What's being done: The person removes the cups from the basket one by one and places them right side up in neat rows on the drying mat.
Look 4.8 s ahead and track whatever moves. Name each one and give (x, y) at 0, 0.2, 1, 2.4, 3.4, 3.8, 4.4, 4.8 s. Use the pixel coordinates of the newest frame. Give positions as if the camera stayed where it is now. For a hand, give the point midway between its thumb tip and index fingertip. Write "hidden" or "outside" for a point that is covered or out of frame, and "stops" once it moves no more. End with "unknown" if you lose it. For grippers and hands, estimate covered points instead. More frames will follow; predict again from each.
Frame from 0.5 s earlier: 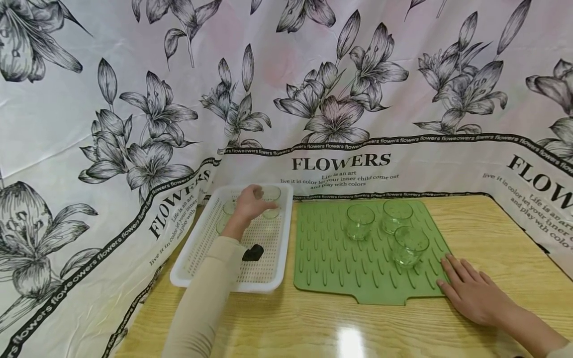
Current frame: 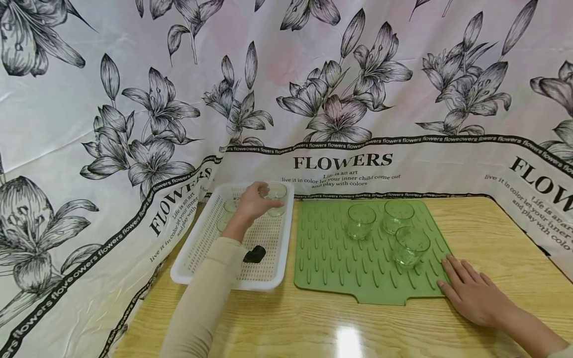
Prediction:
clear glass cup: (276, 199) (277, 198) (283, 196) (315, 208) (340, 221) (351, 228) (362, 238) (366, 242)
left hand: (279, 193) (281, 192) (287, 190) (320, 201) (345, 216) (355, 219) (367, 229) (372, 233)

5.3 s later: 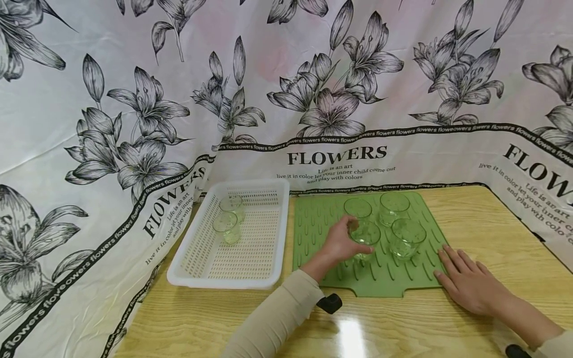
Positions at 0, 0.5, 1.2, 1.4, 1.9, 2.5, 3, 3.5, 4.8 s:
left hand: (369, 232) (369, 232) (369, 234) (369, 234) (361, 231) (345, 222) (312, 210) (285, 204) (233, 206)

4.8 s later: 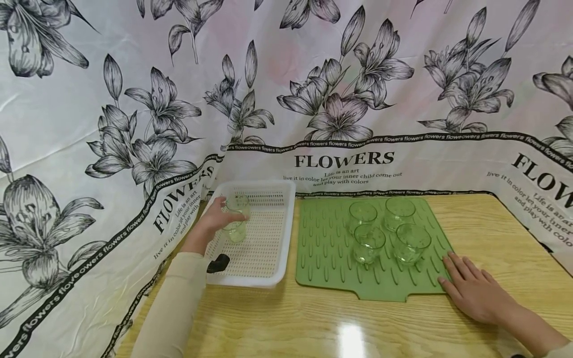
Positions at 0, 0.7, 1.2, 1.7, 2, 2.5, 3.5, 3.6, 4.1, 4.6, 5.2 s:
clear glass cup: (235, 228) (234, 226) (233, 227) (233, 228) (233, 228) (237, 226) (244, 213) (244, 212) (249, 209) (259, 202) (270, 198)
left hand: (240, 205) (239, 217) (238, 220) (240, 223) (241, 223) (244, 220) (249, 206) (250, 205) (255, 201) (265, 195) (277, 192)

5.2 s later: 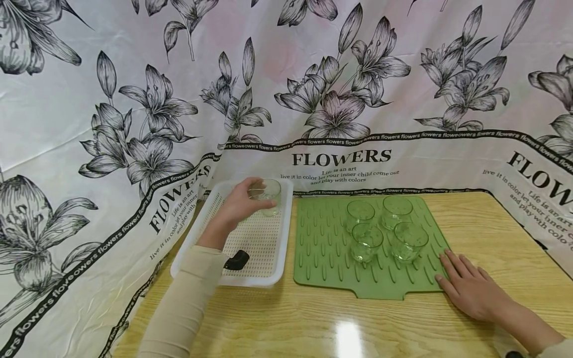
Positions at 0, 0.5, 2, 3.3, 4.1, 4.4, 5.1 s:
clear glass cup: (268, 197) (276, 198) (313, 206) (323, 215) (322, 220) stops
left hand: (274, 191) (283, 192) (320, 200) (328, 206) (328, 212) stops

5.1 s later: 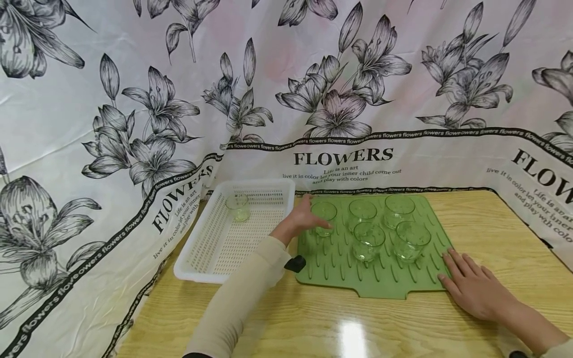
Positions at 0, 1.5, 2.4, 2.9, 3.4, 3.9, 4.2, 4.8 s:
left hand: (326, 209) (287, 198) (246, 190) (239, 192) (238, 198) (238, 200) stops

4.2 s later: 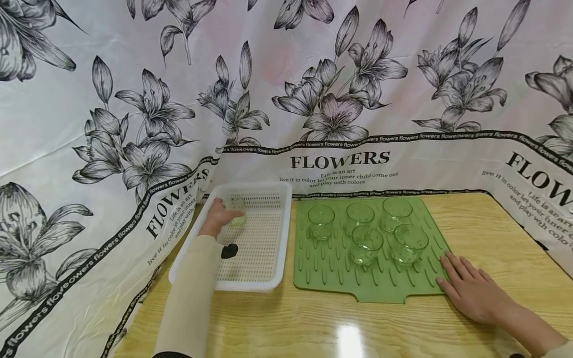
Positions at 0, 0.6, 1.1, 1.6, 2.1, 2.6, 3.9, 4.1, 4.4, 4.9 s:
clear glass cup: (235, 212) (236, 213) (236, 213) (235, 206) (237, 201) (243, 197) (269, 197) (274, 198) (281, 200) (287, 204)
left hand: (237, 205) (238, 206) (239, 206) (239, 200) (241, 195) (247, 192) (274, 194) (279, 195) (286, 197) (292, 201)

